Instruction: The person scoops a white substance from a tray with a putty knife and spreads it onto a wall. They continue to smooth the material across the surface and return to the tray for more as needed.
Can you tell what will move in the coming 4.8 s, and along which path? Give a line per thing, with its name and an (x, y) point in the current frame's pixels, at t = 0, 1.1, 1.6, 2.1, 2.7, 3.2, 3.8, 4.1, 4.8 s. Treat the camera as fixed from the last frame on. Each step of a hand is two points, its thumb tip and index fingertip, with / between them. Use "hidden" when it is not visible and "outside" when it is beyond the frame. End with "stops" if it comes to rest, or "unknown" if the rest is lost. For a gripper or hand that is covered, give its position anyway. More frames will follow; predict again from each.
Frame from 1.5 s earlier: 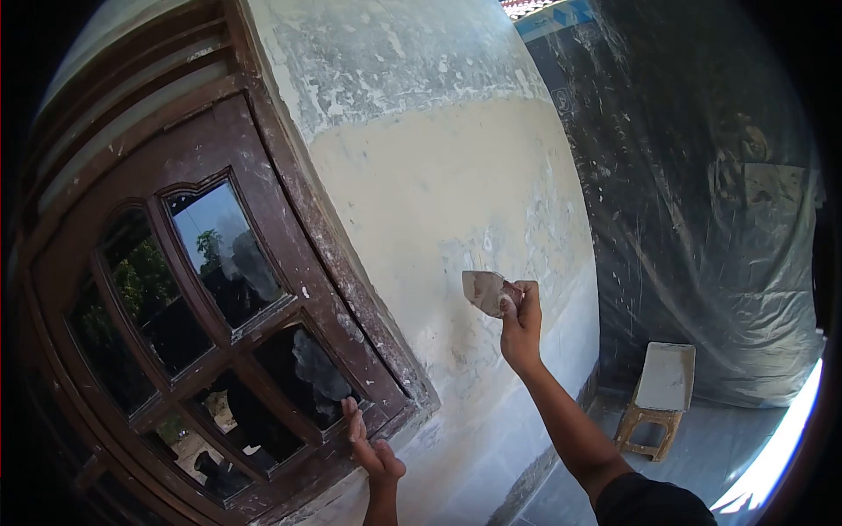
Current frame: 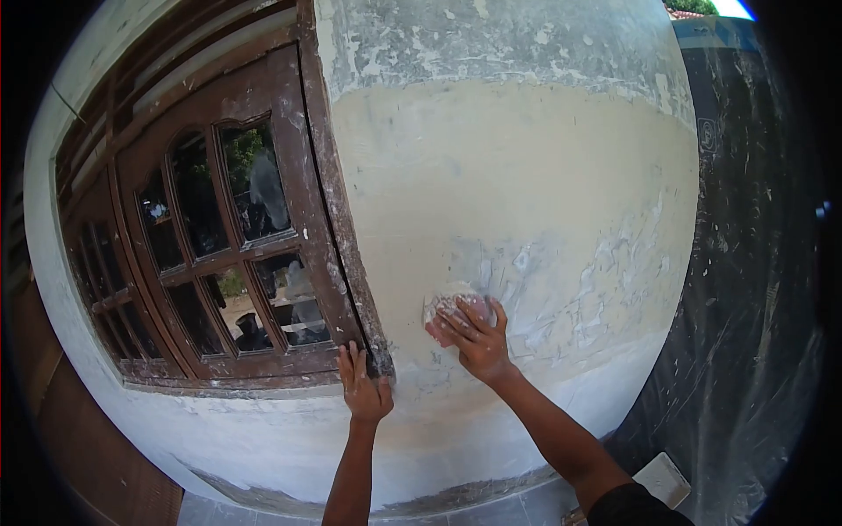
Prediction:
plaster-covered pink putty knife: (454, 314) (399, 305) (401, 307) (446, 388) (468, 417) (459, 435) (562, 473) (636, 475) (673, 507)
left hand: (383, 375)/(359, 351) (367, 385)/(357, 360) (368, 389)/(357, 362) (373, 383)/(356, 356) (384, 377)/(365, 353) (385, 375)/(366, 350) (501, 480)/(478, 456) (604, 488)/(586, 468) outside/(636, 513)
right hand: (459, 332)/(437, 320) (408, 326)/(381, 309) (414, 330)/(384, 314) (461, 407)/(439, 399) (481, 427)/(459, 422) (468, 443)/(449, 439) (570, 475)/(569, 466) (641, 480)/(640, 464) (678, 512)/(675, 504)

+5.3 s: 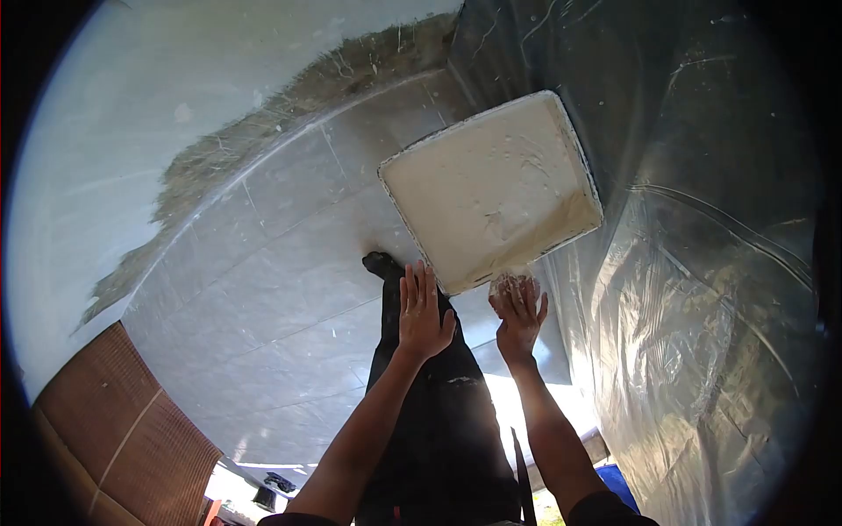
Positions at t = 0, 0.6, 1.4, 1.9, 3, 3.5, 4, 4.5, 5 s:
plaster-covered pink putty knife: (512, 291) (538, 289) (534, 240) (499, 255) (452, 284) (465, 280) (512, 325) (47, 397) hidden
left hand: (449, 312)/(426, 268) (446, 312)/(425, 266) (462, 307)/(426, 266) (462, 308)/(426, 266) (451, 314)/(420, 265) (436, 316)/(401, 265) (368, 351)/(302, 286) unknown
right hand: (509, 309)/(502, 284) (550, 296)/(549, 281) (550, 243)/(538, 229) (510, 260)/(507, 257) (470, 278)/(454, 278) (474, 278)/(459, 276) (546, 337)/(532, 280) unknown

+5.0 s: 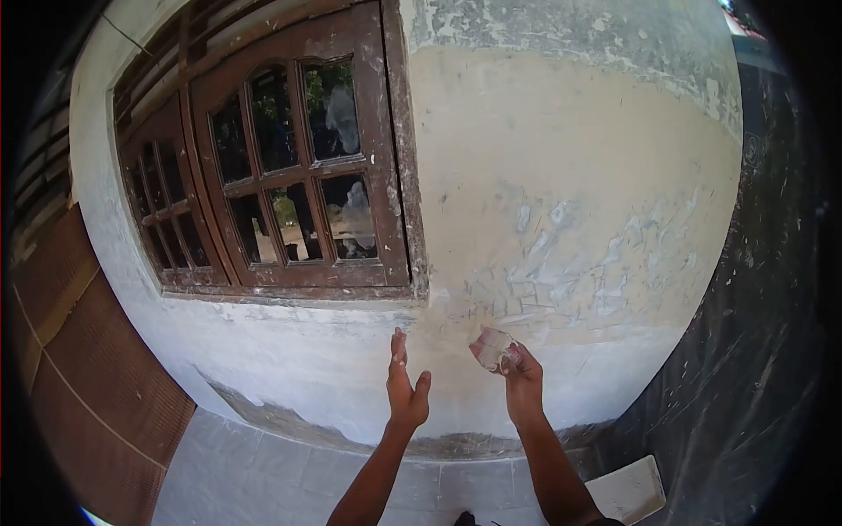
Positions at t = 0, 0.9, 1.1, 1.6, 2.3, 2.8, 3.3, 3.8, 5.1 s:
plaster-covered pink putty knife: (495, 350) (454, 193) (460, 270) (450, 260) (453, 328) (497, 248) (485, 229) (472, 215) (451, 301)
left hand: (425, 370)/(401, 336) (407, 281)/(396, 252) (406, 284)/(397, 254) (403, 286)/(394, 256) (404, 290)/(397, 259) (407, 287)/(396, 259) (409, 289)/(400, 261) (413, 292)/(406, 264) (400, 304)/(394, 276)
right hand: (499, 360)/(497, 336) (450, 227)/(435, 202) (453, 294)/(439, 272) (441, 285)/(428, 263) (448, 347)/(434, 328) (491, 271)/(483, 244) (479, 254)/(469, 226) (462, 247)/(452, 217) (443, 324)/(431, 302)

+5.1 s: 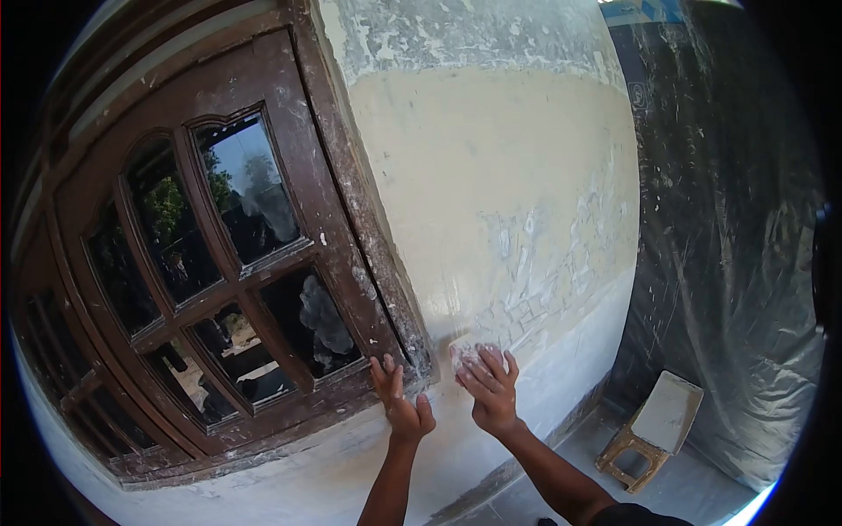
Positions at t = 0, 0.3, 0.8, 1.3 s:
plaster-covered pink putty knife: (475, 359) (458, 287) (504, 316) (503, 351)
left hand: (421, 392)/(399, 367) (420, 391)/(398, 366) (436, 381)/(414, 356) (437, 388)/(416, 367)
right hand: (477, 385)/(458, 372) (462, 315)/(441, 295) (507, 342)/(494, 325) (502, 372)/(492, 360)

